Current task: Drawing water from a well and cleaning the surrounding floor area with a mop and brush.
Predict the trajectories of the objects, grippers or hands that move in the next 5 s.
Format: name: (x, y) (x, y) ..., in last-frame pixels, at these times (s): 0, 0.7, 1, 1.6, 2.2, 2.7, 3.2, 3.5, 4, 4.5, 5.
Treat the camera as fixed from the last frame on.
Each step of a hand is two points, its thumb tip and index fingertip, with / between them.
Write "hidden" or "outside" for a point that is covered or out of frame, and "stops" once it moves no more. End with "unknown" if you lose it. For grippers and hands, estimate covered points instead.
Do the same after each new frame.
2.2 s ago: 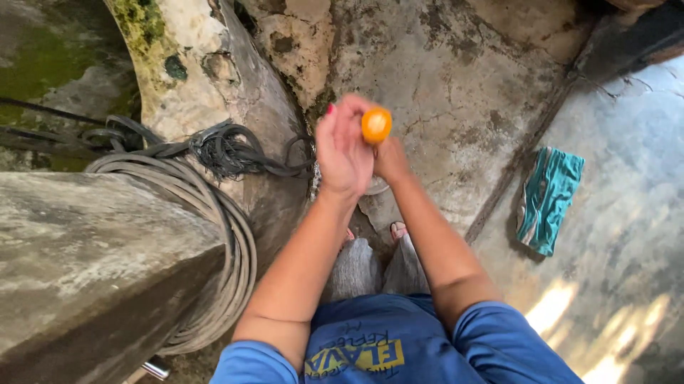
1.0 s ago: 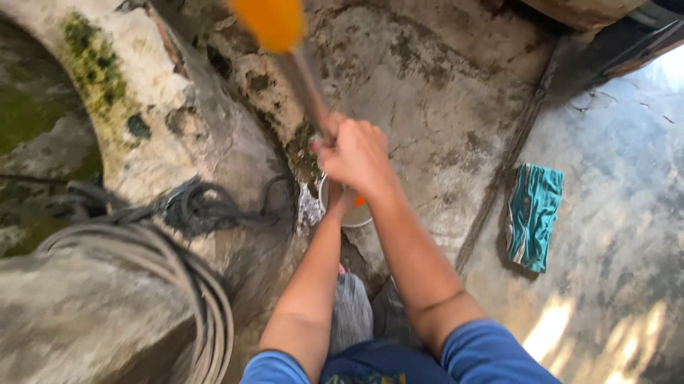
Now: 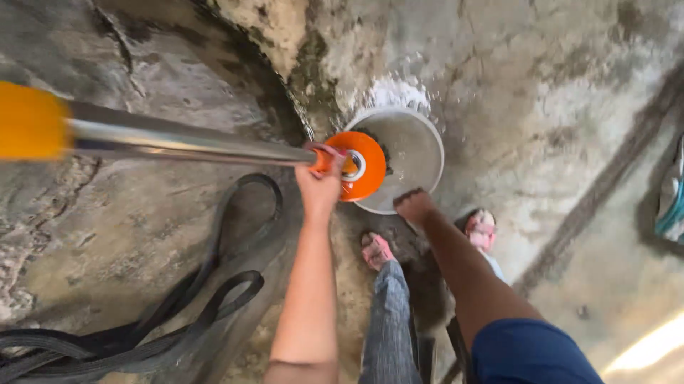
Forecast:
orange spin mop with metal pole: (192, 142) (150, 193) (185, 185) (356, 107) outside outside hidden hidden hidden hidden outside
white plastic bucket: (398, 160) (378, 205) (403, 215) (571, 116) outside outside outside hidden outside outside outside
left hand: (340, 156)/(329, 154) (315, 197)/(305, 201) (330, 168)/(320, 172) (469, 79)/(445, 82) outside outside outside unknown
right hand: (400, 207)/(402, 204) (368, 245)/(366, 244) (395, 211)/(391, 201) (518, 150)/(521, 131) (654, 238)/(635, 211) (670, 311)/(653, 280) outside outside outside (662, 166)/(667, 126) (585, 269)/(587, 236)

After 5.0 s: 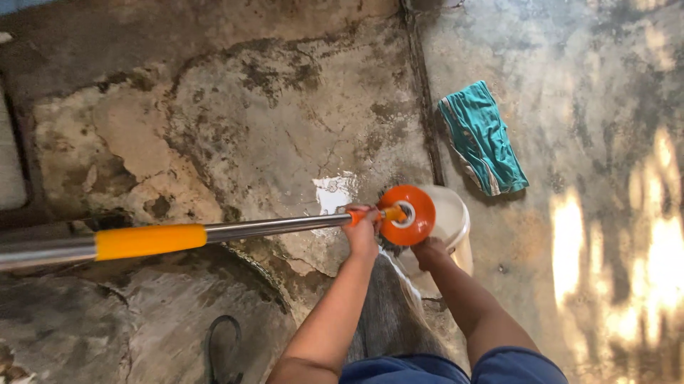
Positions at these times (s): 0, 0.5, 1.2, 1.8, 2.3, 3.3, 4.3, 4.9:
orange spin mop with metal pole: (219, 233) (233, 153) (174, 188) (141, 336) (198, 325) (172, 287) stops
white plastic bucket: (444, 226) (439, 186) (392, 154) (269, 239) (256, 254) stops
left hand: (374, 209)/(362, 208) (351, 140)/(342, 138) (290, 151)/(279, 151) (221, 269)/(210, 272) (229, 280)/(233, 281) (258, 249)/(259, 248) (264, 115)/(257, 115) outside
right hand: (423, 260)/(414, 241) (392, 193)/(377, 169) (363, 186)/(358, 176) (293, 261)/(287, 260) (272, 276)/(255, 262) (314, 246)/(300, 227) (321, 54)/(298, 22) outside

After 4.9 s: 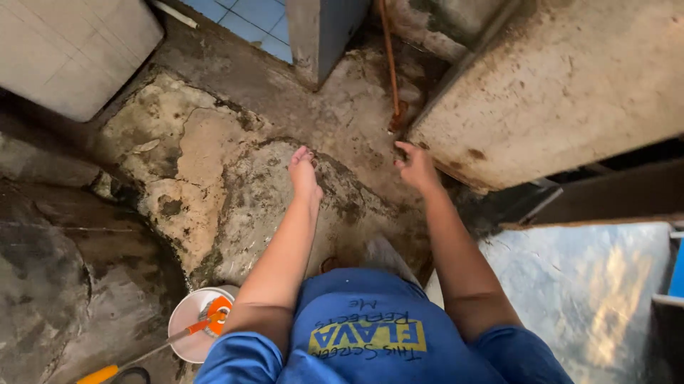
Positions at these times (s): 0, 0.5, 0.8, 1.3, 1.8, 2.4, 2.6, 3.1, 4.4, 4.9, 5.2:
wooden long-handled brush with green cap: (390, 59) (390, 59) (390, 59) (325, 10) (236, 127) (260, 289) (276, 303) outside (221, 256) (11, 292) (124, 206)
left hand: (307, 156)/(305, 147) (316, 100)/(315, 96) (322, 85)/(316, 82) (322, 74)/(316, 69) (198, 116)/(192, 117) (255, 253)/(261, 263) (271, 282)/(276, 294) outside (132, 317)/(145, 316) outside (26, 238)/(32, 242)
right hand: (396, 161)/(396, 142) (385, 19)/outside outside (331, 16)/(329, 15) (254, 139)/(242, 134) (271, 266)/(266, 263) (293, 282)/(287, 280) outside (239, 239)/(238, 242) (85, 277)/(59, 276) (167, 208)/(159, 196)

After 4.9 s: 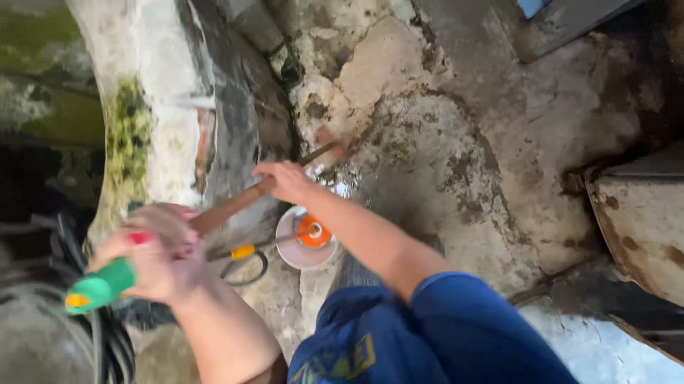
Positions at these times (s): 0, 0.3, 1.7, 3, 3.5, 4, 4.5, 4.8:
wooden long-handled brush with green cap: (246, 198) (331, 135) (535, 128) (565, 213) (539, 256) (530, 323) (547, 381) (515, 351)
left hand: (141, 245)/(151, 245) (272, 149)/(274, 155) (673, 83)/(633, 104) outside/(642, 258) (597, 339)/(581, 338) outside outside outside
right hand: (271, 186)/(254, 173) (342, 139)/(341, 122) (519, 118)/(531, 106) (541, 193)/(544, 204) (527, 235)/(534, 240) (517, 283)/(516, 289) (541, 347)/(539, 347) (509, 307)/(513, 314)

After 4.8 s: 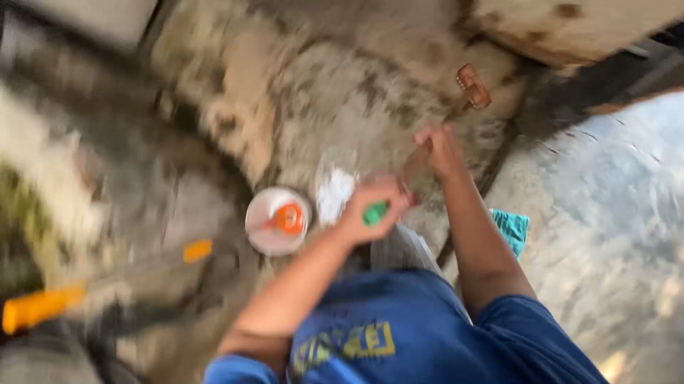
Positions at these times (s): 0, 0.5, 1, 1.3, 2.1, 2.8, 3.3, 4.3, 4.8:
orange spin mop with metal pole: (182, 256) (182, 256) (182, 256) (182, 256) (182, 256) (197, 250) (189, 238) (219, 236) (222, 203)
wooden long-handled brush with green cap: (417, 163) (190, 260) (93, 372) (97, 381) outside outside outside stops
left hand: (408, 202)/(399, 209) (157, 266)/(151, 262) (74, 377)/(100, 348) (75, 379)/(102, 349) outside (124, 375)/outside (196, 292)/(155, 298) (237, 253)/(202, 240) (261, 231)/(244, 222)
right hand: (414, 142)/(420, 144) (245, 218)/(243, 210) (197, 319)/(187, 309) (187, 333)/(175, 326) (182, 328)/(159, 316) (127, 295)/(128, 280) (101, 285)/(127, 282) (36, 382)/(70, 364) outside

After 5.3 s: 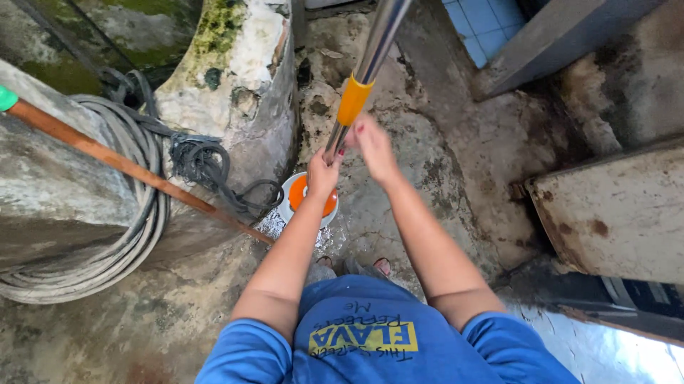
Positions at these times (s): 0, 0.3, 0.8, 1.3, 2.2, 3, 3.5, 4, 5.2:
orange spin mop with metal pole: (351, 107) (412, 110) (459, 158) (480, 174) (448, 219) (454, 196) (450, 192) (442, 184) (437, 172)
left hand: (341, 156)/(334, 152) (366, 162)/(352, 153) (313, 168)/(329, 166) (338, 162)/(348, 163) (265, 195)/(287, 173) (284, 181)/(303, 179) (296, 172)/(305, 166) (297, 173)/(308, 169) (274, 174)/(307, 161)
right hand: (358, 131)/(352, 113) (333, 156)/(331, 154) (332, 168)/(333, 166) (341, 178)/(330, 157) (346, 192)/(331, 168) (356, 189)/(337, 167) (355, 188)/(335, 167) (352, 187)/(332, 167) (352, 185)/(339, 169)

